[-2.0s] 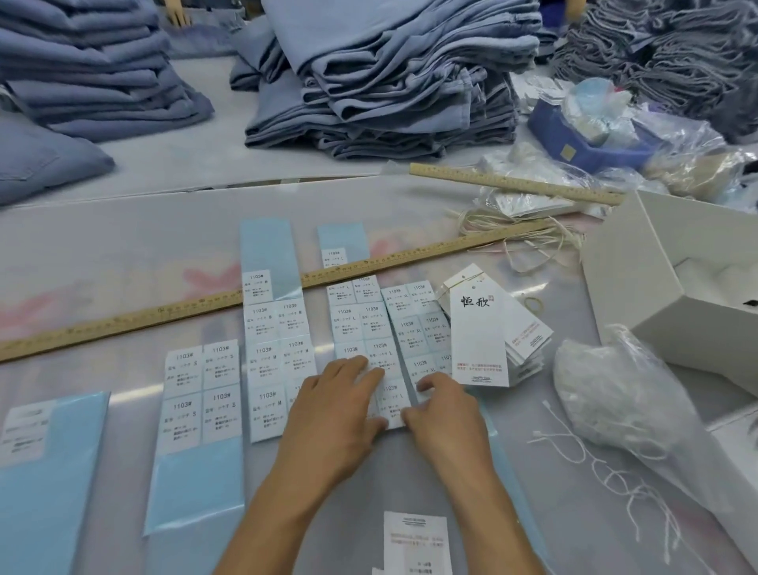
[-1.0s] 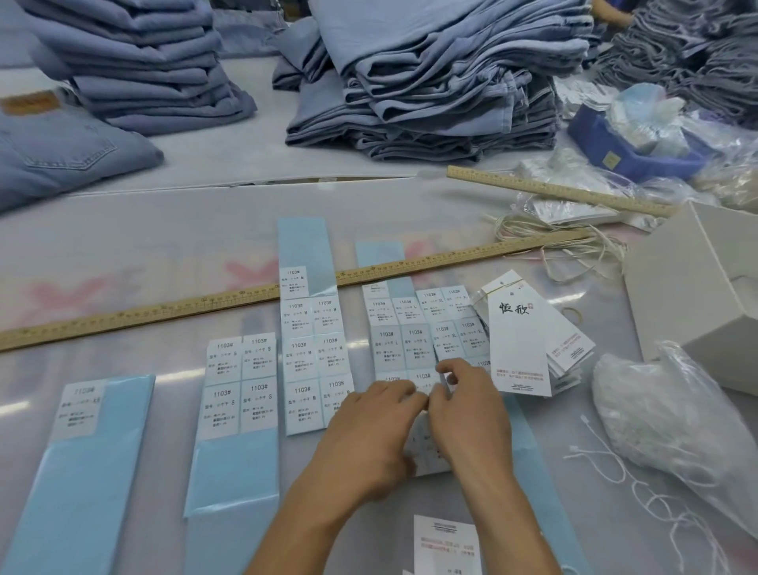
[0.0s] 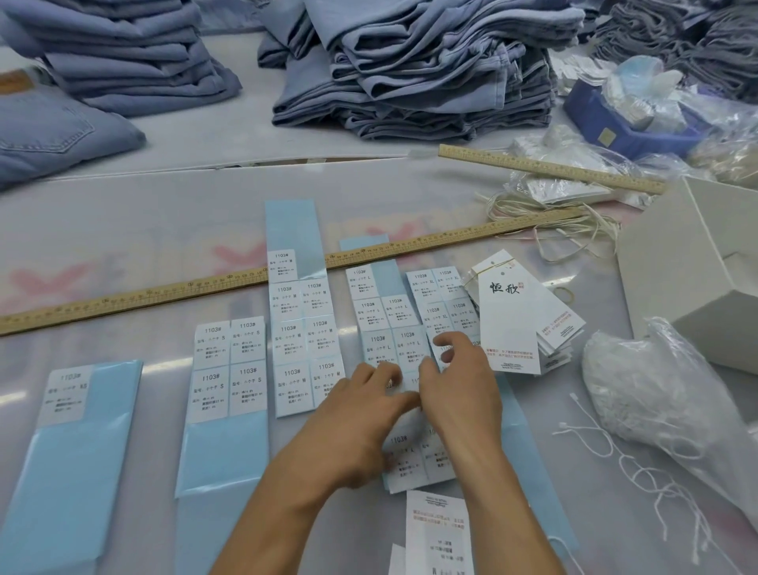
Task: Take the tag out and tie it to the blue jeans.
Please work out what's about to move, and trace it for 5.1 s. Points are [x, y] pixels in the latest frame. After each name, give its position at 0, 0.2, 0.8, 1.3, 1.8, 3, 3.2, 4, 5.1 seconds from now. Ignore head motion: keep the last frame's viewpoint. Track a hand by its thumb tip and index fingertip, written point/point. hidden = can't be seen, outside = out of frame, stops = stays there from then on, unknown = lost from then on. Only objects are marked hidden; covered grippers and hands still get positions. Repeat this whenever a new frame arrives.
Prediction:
blue backing strip of size L stickers: [397, 362] [405, 379] [401, 368] [394, 343] [394, 351] [397, 373] [401, 379] [404, 380] [407, 370]
small white size sticker: [361, 281] [370, 290] [366, 286] [366, 286] [366, 286] [366, 292] [366, 293] [367, 272] [379, 269]
left hand: [391, 446]/[429, 391] [374, 470]/[439, 419] [396, 386]/[397, 334] [416, 477]/[402, 414] [391, 468]/[388, 403] [400, 401]/[398, 331] [397, 398]/[397, 334] stops
right hand: [433, 354]/[437, 333] [434, 353]/[435, 337] [441, 299]/[422, 284] [378, 282]/[380, 266] [379, 280]/[382, 268] [380, 276]/[381, 277] [378, 288]/[376, 283] [379, 289]/[376, 259] [389, 252]/[393, 255]

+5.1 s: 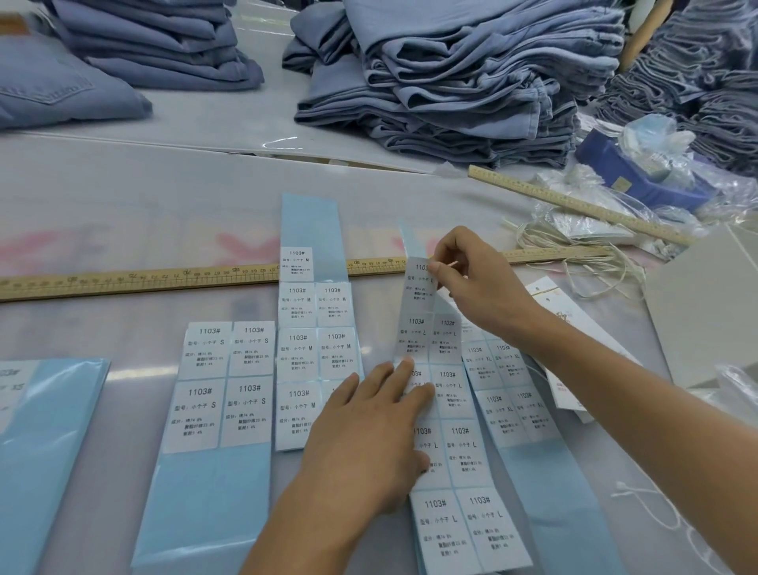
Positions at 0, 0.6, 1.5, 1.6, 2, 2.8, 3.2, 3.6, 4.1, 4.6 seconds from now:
blue backing strip of size L stickers: [448, 403] [449, 404] [445, 406] [446, 406] [442, 403] [421, 384] stops
small white size sticker: [419, 280] [423, 283] [419, 281] [425, 269] [484, 228] outside outside hidden hidden hidden
white hang tag with black characters: [563, 320] [563, 320] [563, 320] [563, 320] [563, 320] [594, 347] [630, 362] [715, 487] [753, 535] hidden
white hang tag with black characters: hidden hidden hidden hidden hidden hidden [659, 383] [757, 521] outside outside
left hand: [430, 435]/[436, 361] [430, 435]/[437, 360] [430, 436]/[437, 362] [430, 438]/[437, 362] [428, 438]/[437, 364] [578, 385]/[550, 386] [586, 405]/[599, 414] [657, 521]/[650, 503] [677, 526]/[683, 565] unknown
right hand: [432, 261]/[438, 264] [436, 262]/[441, 266] [433, 264]/[438, 265] [444, 251]/[450, 255] [510, 212]/[517, 217] outside outside unknown

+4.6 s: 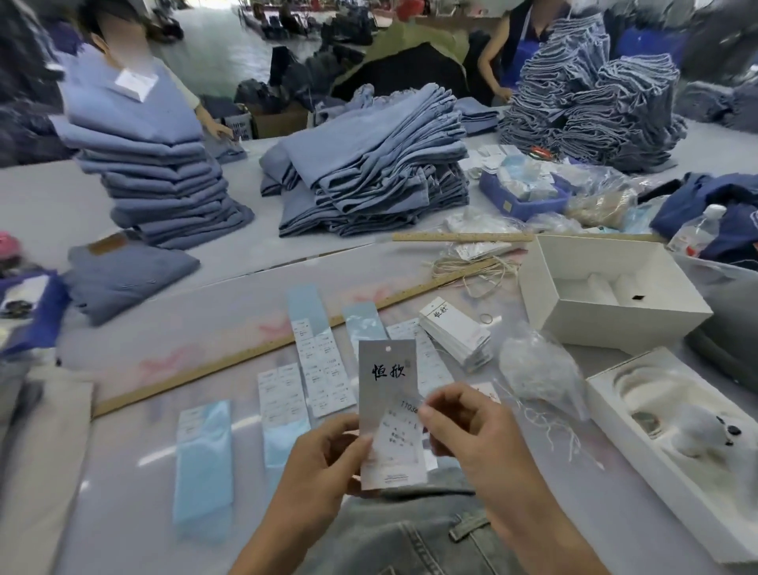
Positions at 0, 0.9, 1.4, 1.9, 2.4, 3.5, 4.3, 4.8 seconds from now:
small white size sticker: [400, 424] [380, 520] [387, 519] [392, 513] [391, 512] [394, 563] [414, 571] outside
white hang tag with black characters: [390, 413] [366, 501] [380, 508] [389, 507] [387, 503] [387, 547] [408, 552] [397, 556]
white tag string: hidden hidden hidden [510, 489] [543, 456] [425, 523] outside [425, 548]
left hand: [368, 440]/[381, 426] [373, 522]/[365, 492] [389, 481]/[386, 481] [396, 498]/[381, 484] [390, 498]/[371, 475] [394, 508]/[405, 509] [423, 512]/[428, 529] [422, 531]/[427, 530]
right hand: [416, 409]/[419, 413] [383, 486]/[431, 431] [383, 535]/[391, 500] [517, 486]/[530, 497] [544, 459]/[541, 449] [474, 543]/[434, 548] [436, 505]/[446, 454] [415, 547]/[422, 524]

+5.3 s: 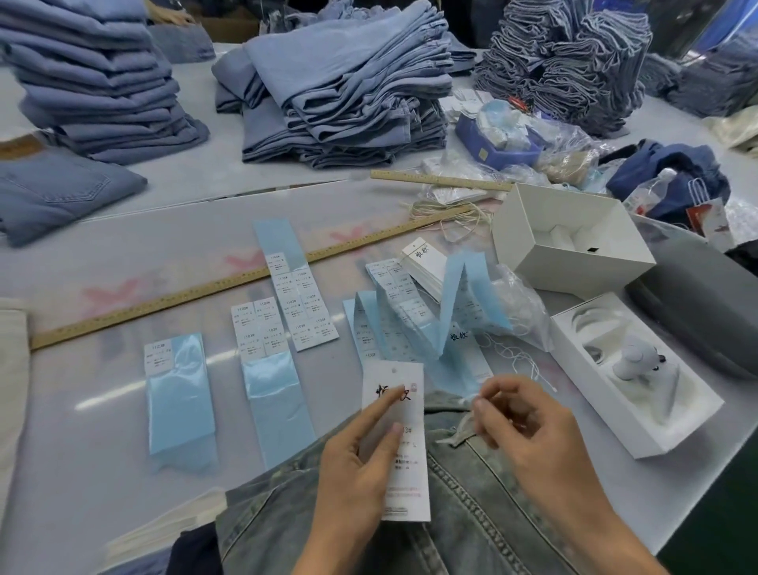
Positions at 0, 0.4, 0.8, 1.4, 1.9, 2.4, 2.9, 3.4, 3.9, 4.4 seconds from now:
small white size sticker: [403, 453] [411, 462] [419, 471] [411, 465] [412, 468] [411, 478] [410, 490] hidden hidden hidden
white hang tag with black characters: [397, 441] [402, 445] [412, 447] [402, 452] [403, 454] [404, 435] [399, 475] [398, 473] [400, 493] [398, 489]
white tag string: [471, 409] [410, 449] [416, 441] [441, 449] [431, 410] [411, 405] [409, 420] [415, 426] [395, 414] [397, 413]
left hand: [403, 429]/[409, 397] [406, 408]/[425, 429] [421, 432]/[434, 424] [401, 428]/[396, 392] [402, 437]/[389, 389] [363, 407]/[393, 399] [365, 408]/[387, 392] [363, 417]/[399, 389] [391, 438]/[392, 418] [381, 424]/[391, 410]
right hand: [471, 406]/[477, 403] [410, 455]/[407, 445] [453, 424]/[445, 415] [443, 393]/[442, 382] [412, 395]/[416, 406] [402, 404]/[403, 401] [394, 417]/[398, 415] [402, 418]/[403, 424] [393, 428]/[394, 428] [394, 429]/[395, 429]

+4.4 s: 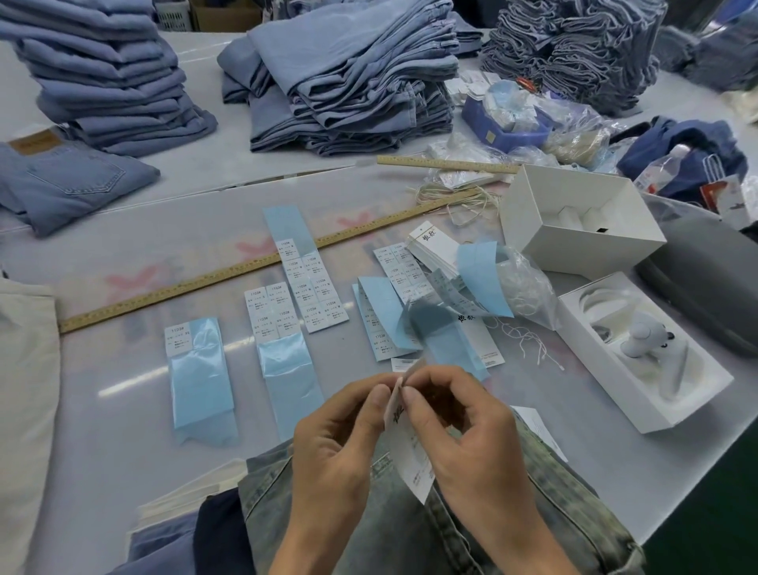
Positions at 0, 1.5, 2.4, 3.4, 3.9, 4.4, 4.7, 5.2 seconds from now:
white hang tag with black characters: [406, 445] [405, 369] [520, 420] [521, 425] [509, 405] [526, 412] [557, 414] [512, 469]
white tag string: [405, 377] [432, 360] [487, 400] [473, 407] [451, 383] [446, 385] [436, 389] [448, 369]
left hand: [390, 387]/[400, 374] [436, 355]/[437, 357] [477, 384]/[467, 393] [434, 375]/[438, 388] [409, 345]/[416, 352] [413, 354]/[418, 361] [422, 360]/[429, 369] [422, 333]/[427, 340]
right hand: [402, 392]/[403, 391] [454, 374]/[451, 320] [497, 404]/[494, 403] [483, 412]/[478, 401] [506, 417]/[501, 392] [526, 396]/[519, 388] [525, 364]/[527, 371] [498, 436]/[496, 393]

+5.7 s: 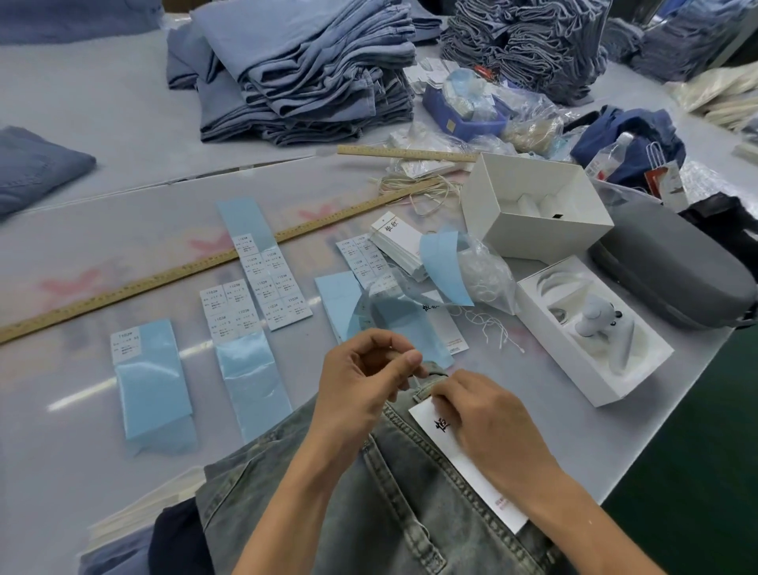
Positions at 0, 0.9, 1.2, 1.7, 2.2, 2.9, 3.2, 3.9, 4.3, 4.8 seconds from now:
blue backing strip of size L stickers: [373, 305] [373, 305] [373, 305] [373, 305] [373, 305] [365, 287] [352, 275] [328, 280] stops
white hang tag with black characters: [465, 462] [478, 480] [477, 479] [472, 476] [485, 473] [448, 431] [448, 431] [448, 431] [448, 431] hidden
white tag string: [424, 379] [438, 400] [439, 401] [437, 394] [445, 396] [418, 401] [418, 401] [418, 401] [418, 401] hidden
left hand: [424, 355]/[416, 353] [432, 392]/[439, 375] [439, 394]/[439, 376] [440, 394]/[434, 389] [432, 410]/[437, 409] [348, 337]/[364, 325] [332, 347]/[344, 327] [336, 340]/[348, 334] [189, 402]/[203, 388] outside
right hand: [438, 403]/[436, 402] [448, 399]/[454, 387] [445, 402]/[450, 388] [438, 399]/[444, 387] [457, 403]/[446, 397] [428, 292]/[431, 299] [337, 312]/[340, 292] [374, 329]/[371, 332] [423, 314]/[412, 291] [267, 409]/[304, 387]

